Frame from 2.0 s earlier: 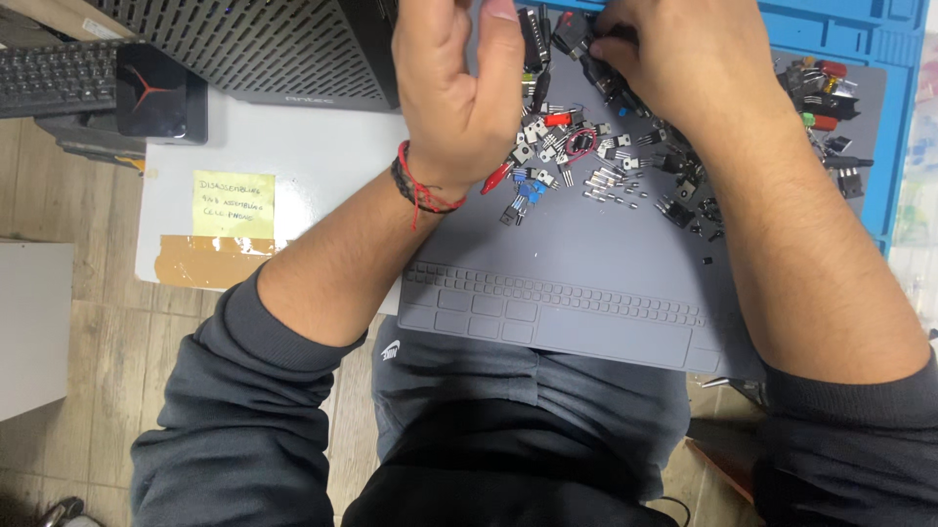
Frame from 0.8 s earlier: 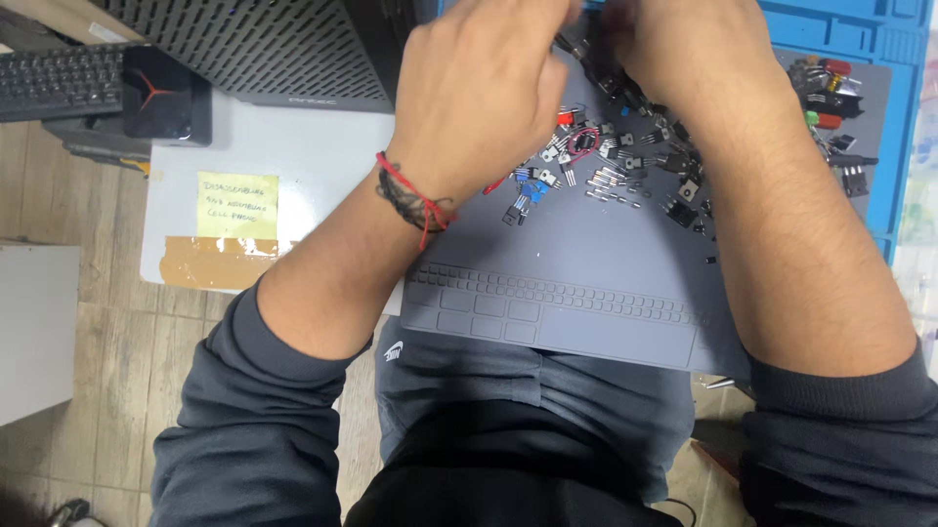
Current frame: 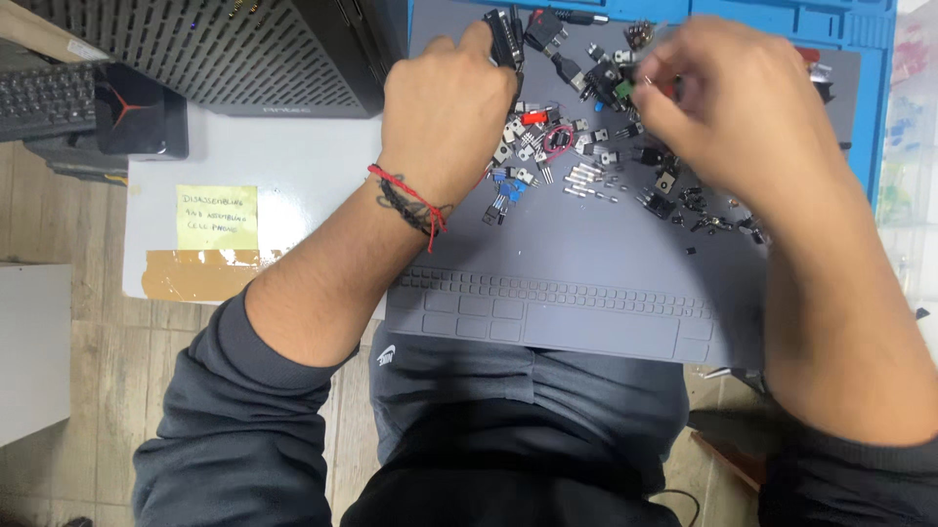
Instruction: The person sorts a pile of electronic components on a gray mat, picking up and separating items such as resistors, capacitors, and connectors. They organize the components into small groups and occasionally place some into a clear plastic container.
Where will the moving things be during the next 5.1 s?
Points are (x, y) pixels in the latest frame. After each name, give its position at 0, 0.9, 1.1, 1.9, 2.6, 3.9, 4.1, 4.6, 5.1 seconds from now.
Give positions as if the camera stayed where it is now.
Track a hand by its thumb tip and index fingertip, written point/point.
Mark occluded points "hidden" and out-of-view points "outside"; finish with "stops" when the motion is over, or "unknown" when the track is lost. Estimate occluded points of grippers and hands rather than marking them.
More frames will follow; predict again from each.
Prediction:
left hand: (469, 98)/(483, 109) (452, 89)/(468, 90) (450, 79)/(475, 74) (614, 190)/(584, 197) (575, 208)/(557, 183) (585, 188)/(552, 192) (575, 198)/(552, 177) (579, 187)/(552, 184) (569, 155)/(545, 177)
right hand: (653, 94)/(648, 91) (628, 192)/(619, 181) (607, 221)/(616, 196) (660, 160)/(663, 146) (605, 214)/(620, 166) (603, 208)/(616, 181) (610, 209)/(625, 172) (608, 205)/(621, 176) (626, 179)/(631, 167)

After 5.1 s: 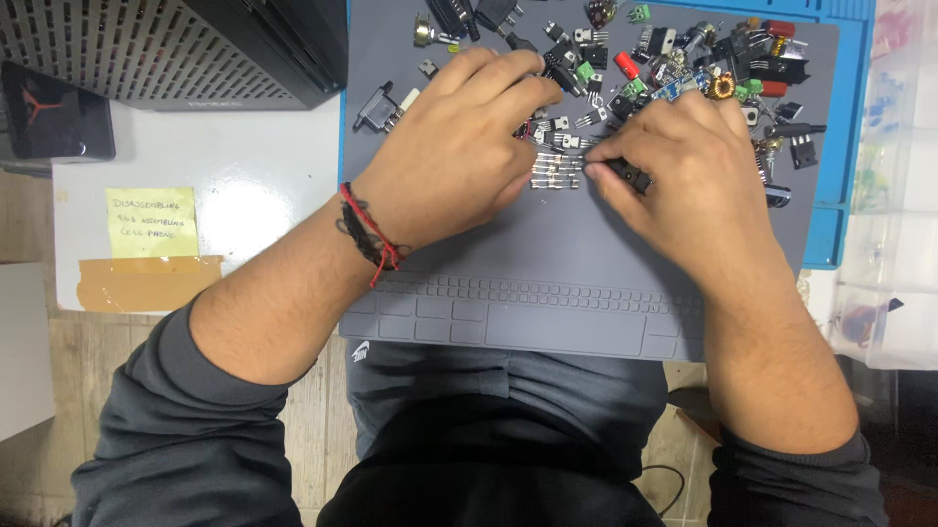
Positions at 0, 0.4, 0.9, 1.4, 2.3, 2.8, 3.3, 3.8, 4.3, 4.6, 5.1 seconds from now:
left hand: (523, 145)/(499, 169) (525, 155)/(498, 164) (525, 153)/(510, 158) (544, 190)/(523, 172) (556, 203)/(537, 137) (511, 288)/(528, 185) (487, 317)/(514, 200) (494, 321)/(516, 204) (507, 321)/(509, 211) (522, 320)/(505, 217) (530, 306)/(507, 216)
right hand: (588, 168)/(594, 155) (584, 167)/(591, 155) (583, 167)/(592, 161) (562, 195)/(574, 165) outside (859, 47)/(846, 30) (894, 29)/(874, 65) (674, 90)/(660, 59) (655, 64)/(684, 51) (647, 65)/(678, 42) (649, 59)/(673, 25)

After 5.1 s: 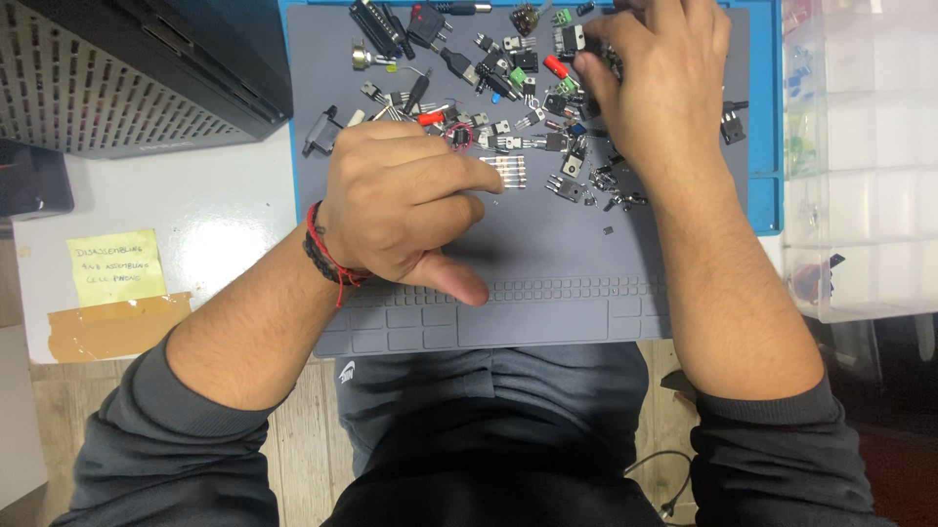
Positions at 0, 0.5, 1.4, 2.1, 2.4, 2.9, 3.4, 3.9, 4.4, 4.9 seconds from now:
left hand: (474, 301)/(451, 220) (474, 308)/(451, 220) (474, 222)/(448, 221) (454, 179)/(423, 183) (454, 187)/(420, 193) (480, 194)/(456, 211) (483, 187)/(459, 206) (491, 195)/(467, 188) (482, 193)/(445, 192) (468, 183)/(429, 183)
right hand: (578, 61)/(594, 27) (576, 51)/(596, 33) (555, 142)/(544, 127) (493, 213)/(516, 199) (502, 207)/(530, 193) (515, 223)/(544, 203) (521, 201)/(540, 190) (514, 195)/(545, 187) (517, 199)/(533, 180) (509, 191)/(535, 170)

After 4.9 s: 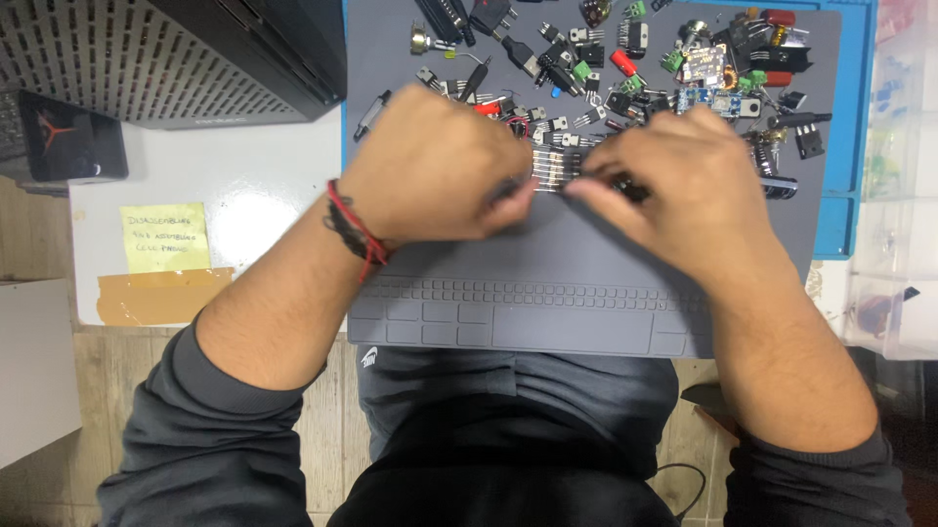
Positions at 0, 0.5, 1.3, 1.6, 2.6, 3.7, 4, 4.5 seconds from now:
left hand: (523, 179)/(482, 176) (357, 58)/(451, 37) (284, 202)/(394, 122) (300, 204)/(398, 127) (466, 110)/(434, 118) (455, 104)/(440, 104) (453, 105)/(441, 98) (449, 81)/(438, 98)
right hand: (563, 190)/(593, 171) (756, 56)/outside (854, 70)/(806, 118) (861, 88)/(834, 109) outside/(868, 25) (884, 37)/(815, 31) (870, 38)/(805, 34) (619, 89)/(614, 80)

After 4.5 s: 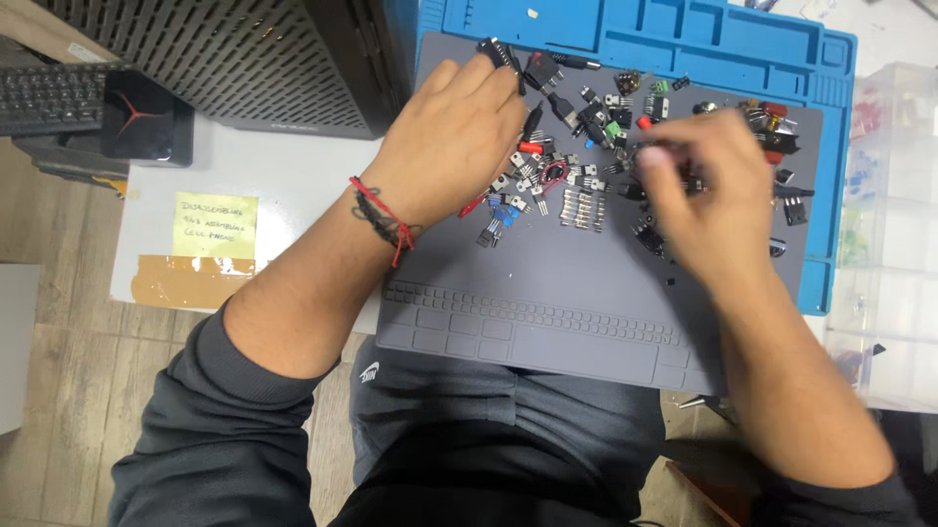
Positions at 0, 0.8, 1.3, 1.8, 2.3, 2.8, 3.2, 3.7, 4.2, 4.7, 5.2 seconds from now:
small glass fuse: hidden (546, 75) (568, 120) (588, 246) (592, 238) (580, 234) stops
left hand: (504, 123)/(493, 135) (528, 83)/(537, 71) (556, 127)/(562, 108) (569, 248)/(566, 236) (572, 239)/(561, 228) (561, 234)/(557, 218) (559, 235)/(549, 213) stops
right hand: (651, 147)/(646, 140) (548, 128)/(553, 133) (622, 148)/(627, 143) (603, 253)/(618, 254) (604, 246)/(621, 243) (597, 237)/(613, 240) (596, 237)/(615, 239) (600, 236)/(618, 232) (597, 234)/(612, 231) (596, 236)/(617, 231) (597, 234)/(619, 225)

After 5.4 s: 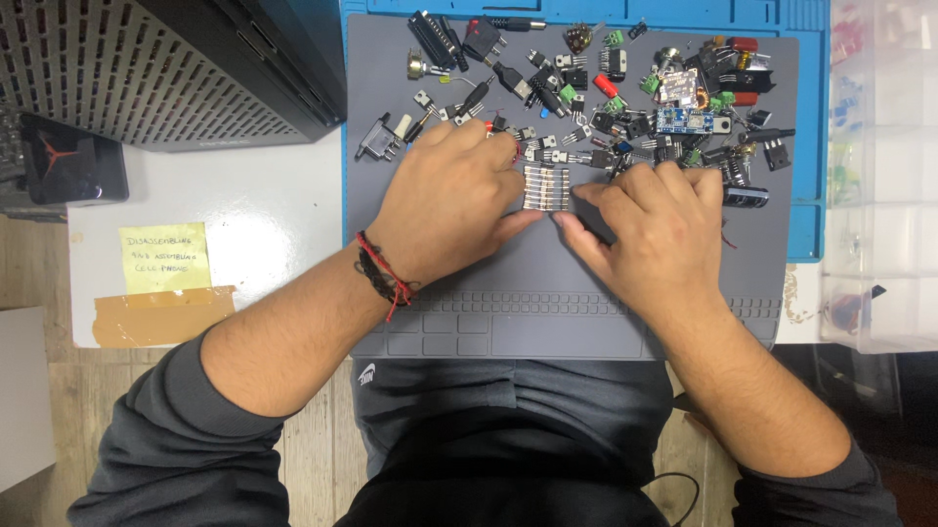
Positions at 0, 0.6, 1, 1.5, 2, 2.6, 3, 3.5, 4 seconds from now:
left hand: (524, 216)/(507, 190) (524, 217)/(506, 192) (557, 219)/(514, 189) (424, 106)/(487, 139) (614, 246)/(546, 198) (566, 216)/(525, 168) (572, 224)/(518, 176) (583, 199)/(518, 163) (587, 108)/(586, 46)
right hand: (564, 210)/(584, 195) (563, 209)/(582, 194) (568, 212)/(588, 187) (782, 261)/(782, 249) (708, 243)/(706, 243) (708, 139)/(735, 107) (703, 112)/(713, 104) (644, 102)/(666, 96) (599, 86)/(619, 77)

